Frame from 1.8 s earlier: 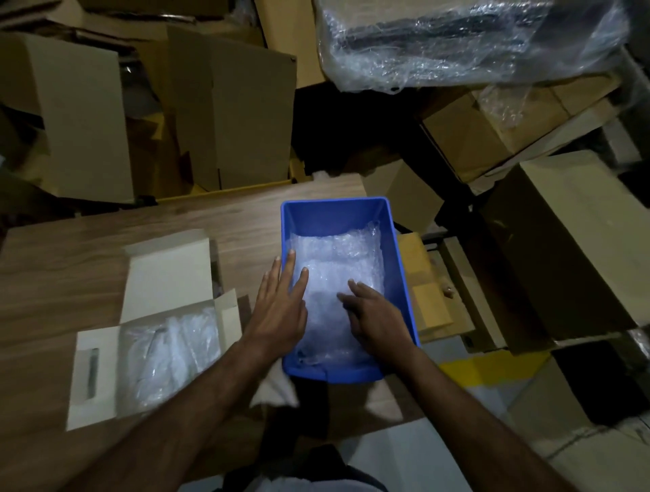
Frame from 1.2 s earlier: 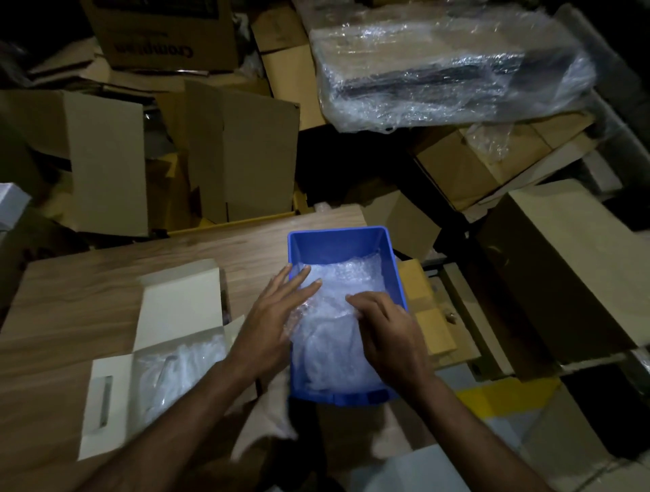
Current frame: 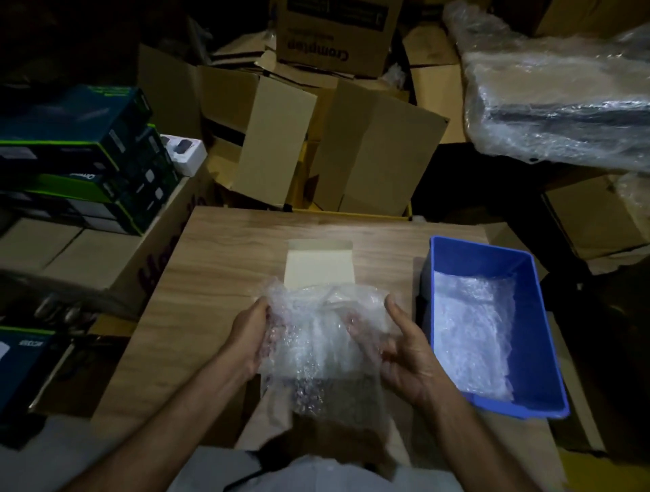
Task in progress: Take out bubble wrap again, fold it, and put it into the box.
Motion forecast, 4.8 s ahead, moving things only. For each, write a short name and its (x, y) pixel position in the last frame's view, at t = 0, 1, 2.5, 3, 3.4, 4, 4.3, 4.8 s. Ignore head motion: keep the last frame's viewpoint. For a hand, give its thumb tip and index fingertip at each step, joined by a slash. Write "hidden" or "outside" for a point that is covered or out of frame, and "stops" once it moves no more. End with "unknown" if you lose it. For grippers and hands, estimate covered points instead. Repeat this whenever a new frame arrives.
clear bubble wrap sheet: (325, 350) (314, 331) (306, 323) (314, 339) (317, 334) (306, 351) (303, 342) (297, 339)
left hand: (270, 298)/(287, 317) (271, 339)/(276, 300) (304, 317)/(294, 301) (302, 345)/(298, 297) (299, 338)/(296, 333) (276, 323)/(297, 327) (285, 327)/(286, 304) (284, 324)/(291, 313)
right hand: (381, 306)/(350, 308) (359, 332)/(367, 296) (316, 328)/(327, 307) (334, 337)/(340, 289) (332, 334)/(335, 331) (333, 332)/(323, 333) (321, 342)/(327, 319) (316, 339)/(312, 338)

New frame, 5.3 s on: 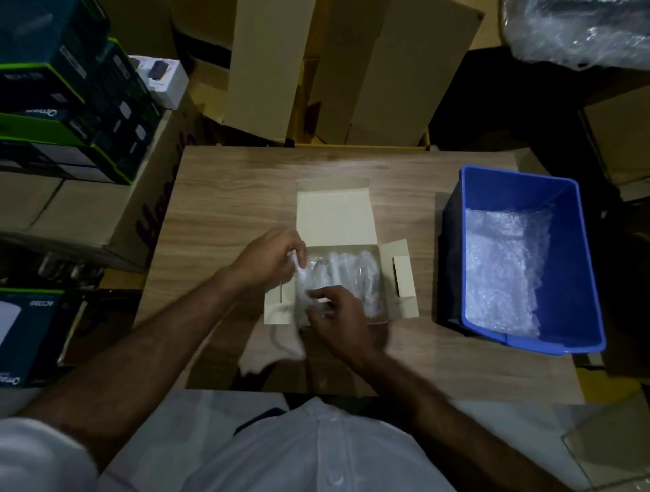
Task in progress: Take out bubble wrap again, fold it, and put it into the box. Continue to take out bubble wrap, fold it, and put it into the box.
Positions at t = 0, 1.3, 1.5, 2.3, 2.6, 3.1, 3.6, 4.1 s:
left hand: (293, 266)/(304, 265) (302, 286)/(308, 271) (303, 297)/(310, 272) (318, 314)/(320, 256) (321, 306)/(320, 259) (421, 269)/(416, 227) (497, 267)/(486, 225) (485, 261)/(491, 225)
right hand: (309, 306)/(309, 290) (346, 301)/(336, 265) (347, 305)/(336, 269) (341, 308)/(335, 280) (352, 299)/(349, 263) (453, 263)/(465, 231) (506, 317)/(513, 268) (521, 286)/(507, 268)

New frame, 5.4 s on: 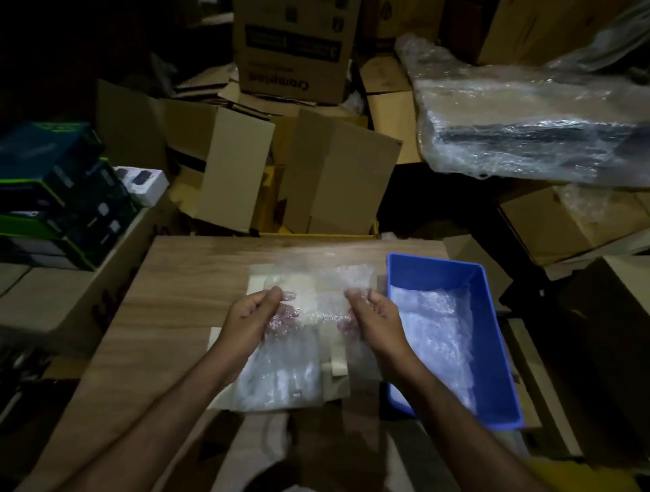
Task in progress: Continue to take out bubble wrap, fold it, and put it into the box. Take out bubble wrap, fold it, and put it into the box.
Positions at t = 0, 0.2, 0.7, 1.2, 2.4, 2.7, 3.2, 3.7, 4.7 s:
clear bubble wrap sheet: (315, 320) (288, 334) (267, 344) (265, 356) (275, 331) (278, 336) (280, 336) (281, 335) hidden
left hand: (278, 291)/(293, 300) (259, 299)/(251, 292) (250, 336)/(249, 330) (231, 344)/(243, 344) (248, 333)/(255, 336) (238, 368)/(251, 356) (261, 367)/(271, 330) (264, 365)/(271, 327) (404, 366)/(400, 329)
right hand: (348, 293)/(346, 300) (315, 313)/(341, 295) (292, 339)/(301, 343) (303, 339)/(293, 345) (301, 333)/(296, 327) (299, 352)/(299, 344) (290, 372)/(294, 331) (287, 378)/(291, 330) (438, 395)/(433, 346)

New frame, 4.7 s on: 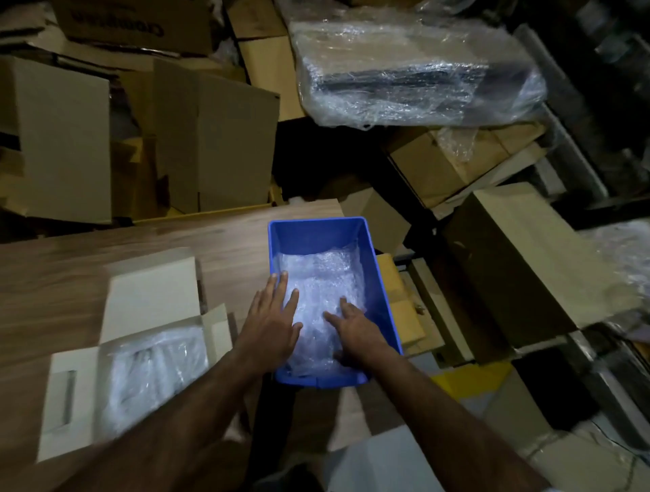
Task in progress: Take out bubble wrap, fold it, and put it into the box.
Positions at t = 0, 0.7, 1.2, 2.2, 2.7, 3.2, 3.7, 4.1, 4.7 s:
clear bubble wrap sheet: (320, 304) (321, 308) (268, 312) (96, 358) (129, 383) (125, 390) (119, 381) (112, 379) (125, 399)
left hand: (296, 337)/(290, 299) (304, 339)/(304, 279) (234, 277)/(247, 249) (36, 369)/(49, 333) (75, 343)/(83, 342) (60, 372)/(67, 375) (58, 420)/(60, 362) (42, 398)/(44, 399) (74, 419)/(95, 397)
right hand: (336, 354)/(328, 308) (336, 305)/(329, 287) (281, 313)/(287, 283) (184, 338)/(149, 308) (137, 331)/(128, 334) (145, 349)/(175, 334) (153, 390)/(174, 331) (159, 362)/(181, 354) (143, 352)/(158, 337)

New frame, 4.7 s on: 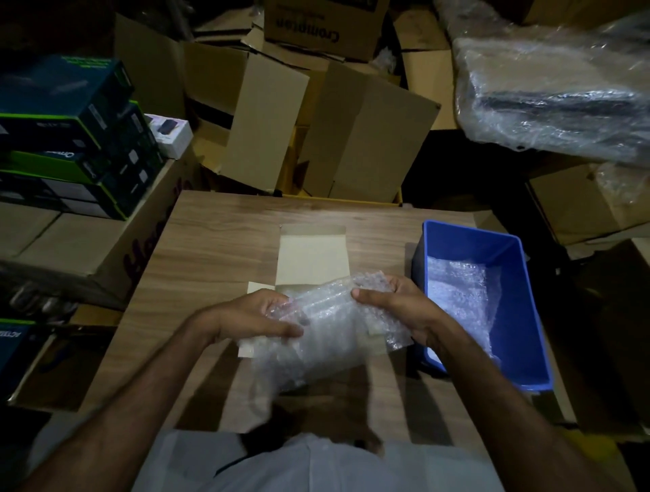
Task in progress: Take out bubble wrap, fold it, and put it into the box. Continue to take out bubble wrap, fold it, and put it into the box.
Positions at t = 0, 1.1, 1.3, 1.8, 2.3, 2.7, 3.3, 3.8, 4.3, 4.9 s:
clear bubble wrap sheet: (327, 330) (315, 333) (313, 339) (311, 345) (312, 351) (312, 351) (313, 351) (313, 351) hidden hidden
left hand: (301, 331)/(306, 320) (276, 327)/(277, 322) (266, 331)/(273, 331) (278, 340)/(282, 338) (280, 345)/(280, 345) (286, 344)/(287, 345) (292, 331)/(308, 289) (299, 332)/(307, 288) (398, 315)/(394, 281) (444, 305)/(444, 276)
right hand: (356, 297)/(353, 290) (359, 314)/(350, 322) (351, 330)/(346, 326) (345, 342)/(353, 349) (337, 341)/(335, 339) (336, 343)/(329, 329) (330, 333)/(328, 287) (329, 337)/(328, 288) (419, 311)/(431, 278) (464, 351)/(452, 331)

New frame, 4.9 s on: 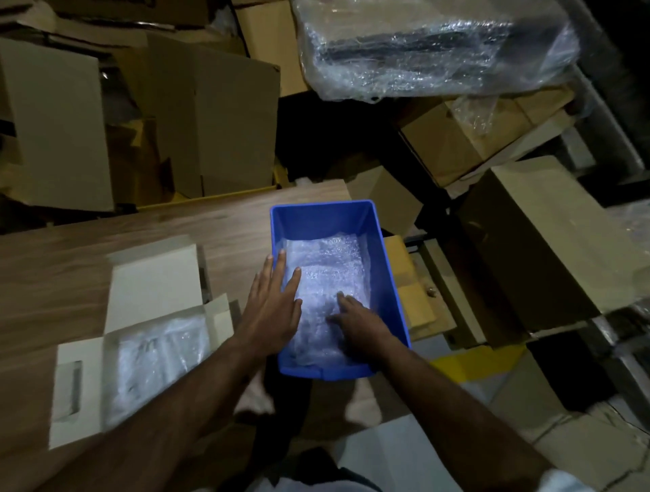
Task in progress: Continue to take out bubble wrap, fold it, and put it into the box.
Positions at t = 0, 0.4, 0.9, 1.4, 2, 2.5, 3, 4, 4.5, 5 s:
clear bubble wrap sheet: (325, 294) (324, 295) (325, 307) (231, 324) (113, 347) (126, 379) (118, 373) (125, 370) (127, 352) (125, 360)
left hand: (299, 299)/(296, 266) (297, 299)/(299, 261) (311, 331)/(309, 264) (210, 294)/(229, 259) (56, 317)/(56, 330) (36, 334)/(12, 301) (51, 408)/(57, 339) (31, 398)/(42, 364) (26, 394)/(60, 371) (68, 394)/(72, 367)
right hand: (340, 336)/(329, 316) (343, 310)/(335, 302) (346, 284)/(339, 277) (275, 296)/(270, 280) (117, 287)/(141, 297) (159, 322)/(196, 295) (160, 380)/(159, 326) (179, 330)/(186, 319) (203, 335)/(183, 330) (166, 347)/(173, 330)

